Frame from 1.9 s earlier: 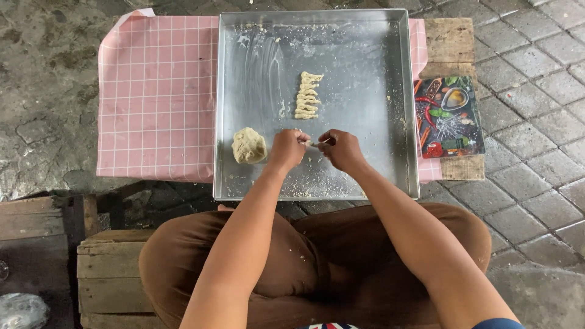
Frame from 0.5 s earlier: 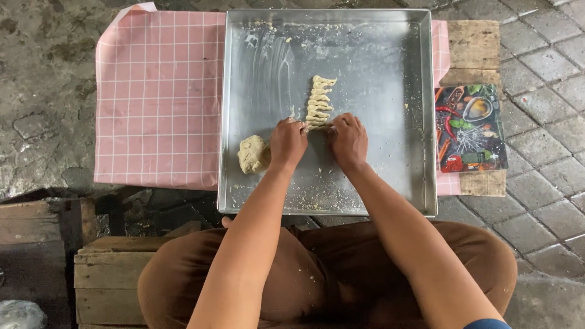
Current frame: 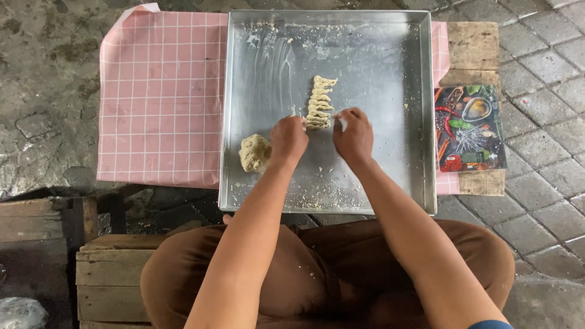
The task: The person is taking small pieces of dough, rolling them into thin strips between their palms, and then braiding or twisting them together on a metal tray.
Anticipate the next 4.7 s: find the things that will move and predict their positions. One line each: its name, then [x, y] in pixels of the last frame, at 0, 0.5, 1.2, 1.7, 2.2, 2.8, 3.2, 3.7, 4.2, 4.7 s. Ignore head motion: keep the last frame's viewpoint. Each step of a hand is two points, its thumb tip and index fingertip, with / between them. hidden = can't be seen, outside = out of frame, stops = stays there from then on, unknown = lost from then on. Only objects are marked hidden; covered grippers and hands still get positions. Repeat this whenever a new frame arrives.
large dough ball: [254, 153] [254, 153] [257, 148] [230, 119] [316, 168] [327, 186] [321, 186] [306, 177] [254, 166] [249, 159]
small dough piece: hidden hidden hidden hidden hidden hidden hidden [328, 179] [341, 180] [347, 175]
left hand: [300, 130]/[302, 127] [250, 155]/[251, 131] [260, 156]/[258, 137] [238, 118]/[227, 103] [322, 167]/[302, 130] [325, 200]/[326, 164] [311, 193]/[319, 182] [297, 181]/[305, 177] [268, 168]/[246, 151] [247, 156]/[228, 146]
right hand: [337, 122]/[335, 120] [350, 181]/[351, 163] [337, 189]/[340, 166] [332, 194]/[338, 170] [329, 175]/[337, 153] [337, 172]/[334, 166] [328, 188]/[334, 171] [330, 184]/[332, 175] [349, 176]/[344, 174] [348, 180]/[347, 171]

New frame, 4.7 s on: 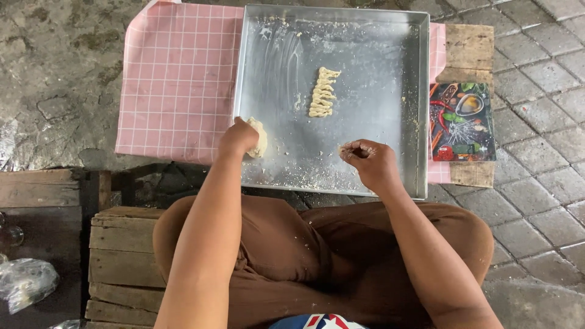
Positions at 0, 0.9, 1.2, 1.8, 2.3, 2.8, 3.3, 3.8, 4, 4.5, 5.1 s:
small dough piece: [345, 151] [340, 144] [337, 139] [339, 140] [334, 138] [331, 133] [334, 138] [333, 140] [334, 138] [342, 135] [337, 138]
left hand: [254, 135]/[238, 126] [334, 145]/[333, 147] [334, 141]/[334, 144] [333, 143]/[330, 144] [329, 143]/[331, 138] [322, 139]/[327, 135] [332, 140]/[331, 136] [326, 141]/[323, 150] [330, 140]/[326, 157] [342, 147]/[343, 128] [335, 143]/[332, 143]
right hand: [345, 155]/[345, 147] [345, 143]/[344, 143] [336, 146]/[344, 133] [338, 138]/[343, 138] [409, 119]/[408, 116] [499, 157]/[495, 140] [400, 119]/[392, 110] [333, 150]/[342, 133] [334, 147]/[341, 135] [345, 137]/[346, 137] [335, 145]/[343, 130]

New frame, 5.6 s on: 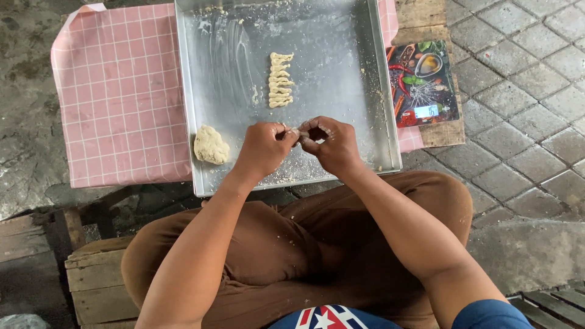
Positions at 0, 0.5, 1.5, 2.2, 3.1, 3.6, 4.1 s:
small dough piece: [299, 133] [334, 123] hidden hidden [450, 80] [442, 82] [404, 87]
small dough piece: hidden [252, 102] [249, 98] [240, 94] stops
left hand: [290, 137]/[291, 148] [252, 107]/[253, 105] [249, 105]/[246, 95] [236, 100]/[241, 87] [247, 102]/[238, 86] [241, 92]/[243, 92] [242, 93]/[244, 93]
right hand: [296, 140]/[301, 132] [333, 120]/[334, 122] [447, 105]/[469, 123] [471, 82]/[474, 82] [451, 76]/[457, 74] [449, 76]/[455, 77] [435, 79]/[435, 69]

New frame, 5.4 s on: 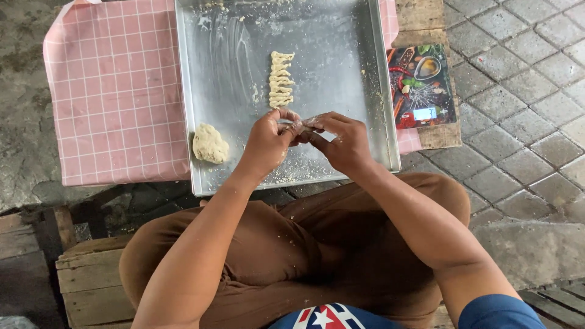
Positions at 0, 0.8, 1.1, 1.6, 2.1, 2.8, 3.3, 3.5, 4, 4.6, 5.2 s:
small dough piece: [406, 89] [406, 89] [406, 89] [408, 84] [410, 72] [360, 87] [304, 140] [297, 140] [309, 133] [302, 142] [305, 139]
small dough piece: [299, 126] [285, 119] [227, 118] hidden hidden hidden hidden hidden hidden hidden hidden
left hand: [300, 123]/[299, 120] [288, 127]/[288, 125] [220, 123]/[222, 122] [207, 133]/[207, 134] [198, 136]/[194, 136] [258, 105]/[252, 108] [301, 140]/[301, 135] [296, 142]/[291, 138] [307, 144]/[304, 128] [302, 142]/[303, 141] [287, 127]/[297, 133]
right hand: [303, 135]/[307, 125] [316, 129]/[317, 123] [419, 77]/[419, 70] [405, 90]/[409, 81] [409, 76]/[410, 69] [356, 89]/[356, 84] [308, 135]/[311, 120] [305, 142]/[309, 132] [312, 133]/[315, 128] [298, 143]/[304, 138] [305, 141]/[313, 133]

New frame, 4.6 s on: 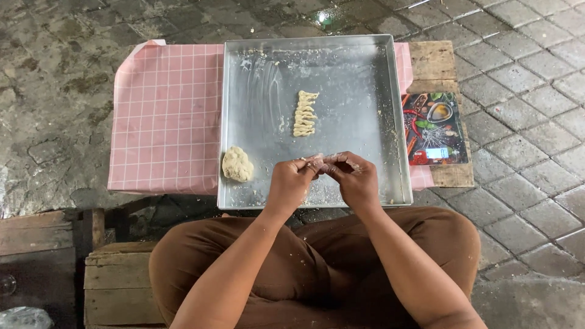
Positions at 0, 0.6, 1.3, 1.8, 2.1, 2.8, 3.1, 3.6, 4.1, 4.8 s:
small dough piece: [321, 163] [324, 160] [321, 155] [325, 158] [331, 154] [331, 154] [330, 155] [326, 156] [324, 161] [323, 161]
left hand: [320, 165]/[322, 165] [309, 151]/[317, 158] [315, 155]/[321, 169] [319, 156]/[319, 158] [318, 158]/[316, 159] [261, 144]/[269, 148] [228, 138]/[221, 142] [220, 145]/[222, 149] [299, 170]/[305, 171] [310, 167]/[311, 173]
right hand: [317, 166]/[323, 163] [324, 164]/[331, 159] [315, 168]/[321, 161] [327, 161]/[330, 152] [331, 160]/[334, 149] [332, 159]/[334, 145] [330, 159]/[333, 147] [327, 160]/[330, 146] [324, 162]/[328, 152] [324, 160]/[327, 155]

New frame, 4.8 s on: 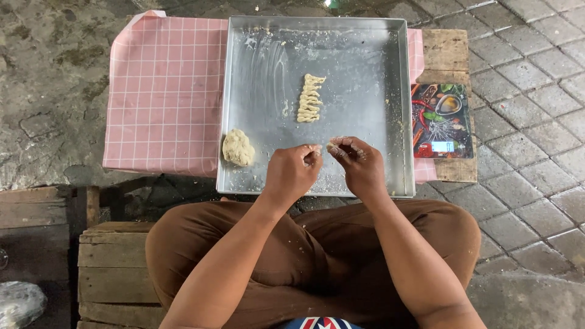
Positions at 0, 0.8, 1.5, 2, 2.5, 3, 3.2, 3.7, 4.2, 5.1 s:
small dough piece: [331, 147] [331, 146] [332, 147] [332, 147] [333, 145] [333, 145] [330, 148] [330, 155] [328, 154] [320, 155]
left hand: [316, 153]/[315, 160] [317, 159]/[308, 175] [308, 155]/[317, 151] [315, 155]/[310, 168] [319, 175]/[311, 180] [310, 174]/[314, 173] [320, 159]/[319, 151] [325, 153]/[326, 148] [324, 153]/[324, 158] [321, 155]/[323, 161]
right hand: [330, 147]/[334, 142] [331, 150]/[334, 144] [332, 148]/[334, 142] [332, 149]/[335, 143] [334, 150]/[338, 142] [333, 149]/[336, 141] [329, 151]/[332, 146] [332, 151]/[337, 142] [320, 159]/[328, 147] [320, 163]/[320, 136]

